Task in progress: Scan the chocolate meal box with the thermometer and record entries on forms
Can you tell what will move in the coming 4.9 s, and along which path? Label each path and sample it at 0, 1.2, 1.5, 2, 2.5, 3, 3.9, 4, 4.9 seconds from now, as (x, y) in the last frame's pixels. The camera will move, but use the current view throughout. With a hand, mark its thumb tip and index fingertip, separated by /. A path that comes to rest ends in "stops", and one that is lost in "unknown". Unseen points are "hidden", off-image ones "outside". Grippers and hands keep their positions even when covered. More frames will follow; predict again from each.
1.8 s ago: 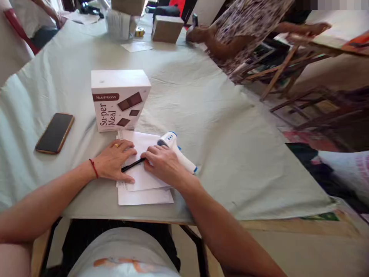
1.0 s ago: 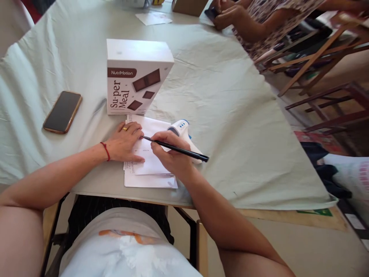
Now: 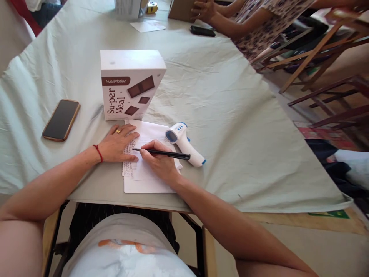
black pen: (161, 153) (176, 142) (168, 150) (160, 151) stops
left hand: (137, 159)/(138, 136) (150, 185)/(158, 185) (127, 144)/(129, 138) (129, 154)/(132, 139) (127, 144)/(131, 139) stops
right hand: (143, 150)/(143, 152) (147, 140)/(150, 143) (145, 147)/(143, 145) (139, 150)/(138, 152) (140, 152)/(139, 153) (141, 151)/(140, 154) (141, 150)/(141, 153) stops

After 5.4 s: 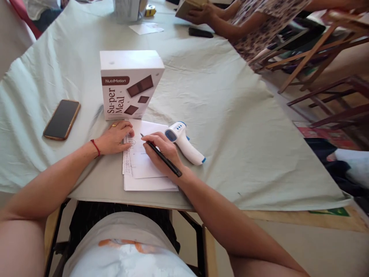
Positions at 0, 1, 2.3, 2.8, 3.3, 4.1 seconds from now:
white Super Meal chocolate box: (130, 86) hidden (144, 111) stops
white and blue infrared thermometer: (184, 142) (184, 142) (185, 135) (184, 141) (167, 150) (164, 153)
right hand: (146, 146)/(140, 142) (156, 163)/(155, 153) (183, 145)/(185, 145) (165, 147)/(156, 140) (155, 150)/(146, 151) (149, 153)/(148, 152)

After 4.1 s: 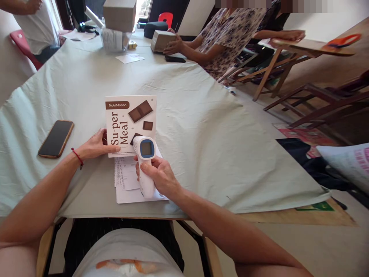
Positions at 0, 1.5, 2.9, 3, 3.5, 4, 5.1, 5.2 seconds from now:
white Super Meal chocolate box: (131, 125) (132, 125) (112, 110) stops
black pen: (151, 167) (151, 167) (146, 162) (145, 162) (170, 156) (151, 157) (147, 165) (147, 166)
white and blue infrared thermometer: (145, 163) (185, 138) (167, 152) stops
left hand: (122, 150)/(119, 134) (122, 149)/(118, 133) (103, 128)/(86, 119) (106, 129)/(95, 126) (141, 188)/(152, 182) (143, 187)/(141, 189) (124, 167)/(122, 157) (124, 166)/(122, 157)
right hand: (136, 164)/(137, 163) (170, 145)/(173, 147) (150, 161)/(138, 155) (151, 164)/(138, 156) (156, 146)/(147, 144) (133, 158)/(132, 159) (131, 164)/(129, 166) (131, 164)/(130, 166)

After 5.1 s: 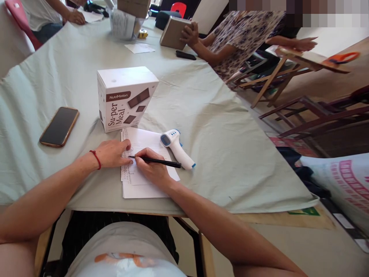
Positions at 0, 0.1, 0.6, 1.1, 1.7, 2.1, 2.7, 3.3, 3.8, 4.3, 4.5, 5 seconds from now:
white Super Meal chocolate box: (126, 99) (126, 99) (126, 99) (126, 99) (126, 99) (126, 99) (126, 99) (126, 99) (126, 99) (127, 96) (130, 91) (148, 111)
black pen: (155, 161) (155, 161) (158, 160) (157, 161) (157, 161) (158, 161) (160, 161) (165, 162) (165, 158) stops
left hand: (129, 161)/(127, 151) (129, 160)/(127, 150) (129, 160)/(127, 150) (129, 160)/(127, 150) (129, 160)/(127, 150) (129, 160)/(127, 150) (129, 160)/(127, 151) (129, 161)/(127, 151) (128, 161)/(126, 151) (114, 126)/(103, 103) (120, 122)/(106, 106) (132, 133)/(122, 125)
right hand: (138, 158)/(136, 160) (138, 158)/(137, 160) (139, 158)/(138, 160) (139, 158)/(138, 160) (140, 158)/(140, 160) (140, 158)/(140, 160) (141, 158)/(141, 160) (146, 153)/(142, 153) (160, 149)/(149, 145) (147, 166)/(146, 154) (146, 168)/(147, 153) (150, 163)/(148, 155)

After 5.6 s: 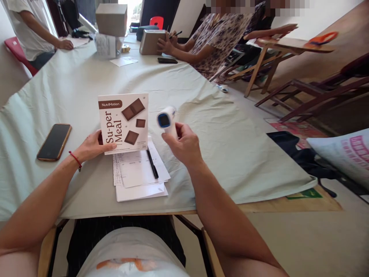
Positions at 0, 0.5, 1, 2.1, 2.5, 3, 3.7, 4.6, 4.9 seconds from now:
white Super Meal chocolate box: (124, 124) (124, 123) (123, 123) (124, 122) (124, 121) (124, 123) (105, 113) stops
black pen: (152, 162) (152, 162) (152, 162) (152, 162) (152, 162) (152, 162) (146, 162) (143, 163) (145, 157)
white and blue infrared thermometer: (168, 126) (141, 157) (140, 157) (178, 139) (171, 136) (165, 143) (154, 150) stops
left hand: (118, 147)/(112, 137) (118, 147)/(113, 137) (118, 146)/(113, 137) (118, 145)/(113, 135) (118, 145)/(112, 134) (118, 147)/(112, 135) (93, 125)/(78, 116) (152, 221)/(156, 188) (149, 203)/(142, 187)
right hand: (162, 135)/(165, 129) (134, 159)/(131, 156) (131, 160)/(130, 159) (156, 148)/(155, 141) (159, 142)/(165, 145) (159, 145)/(162, 142) (145, 157)/(137, 157) (145, 154)/(138, 149) (133, 161)/(135, 159)

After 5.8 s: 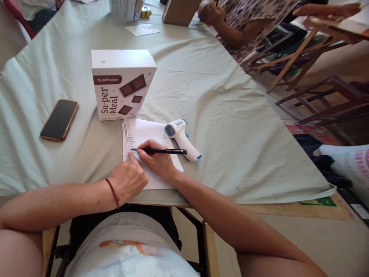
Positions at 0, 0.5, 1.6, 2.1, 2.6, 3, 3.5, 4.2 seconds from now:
left hand: (132, 171)/(135, 164) (133, 170)/(133, 166) (134, 169)/(132, 167) (135, 169)/(132, 167) (137, 170)/(132, 165) (136, 168)/(132, 166) (140, 171)/(129, 167) (114, 113)/(102, 94)
right hand: (139, 151)/(139, 152) (140, 150)/(141, 153) (141, 150)/(142, 152) (141, 150)/(142, 153) (143, 150)/(143, 152) (143, 150)/(144, 152) (168, 139)/(152, 133) (150, 158)/(150, 138)

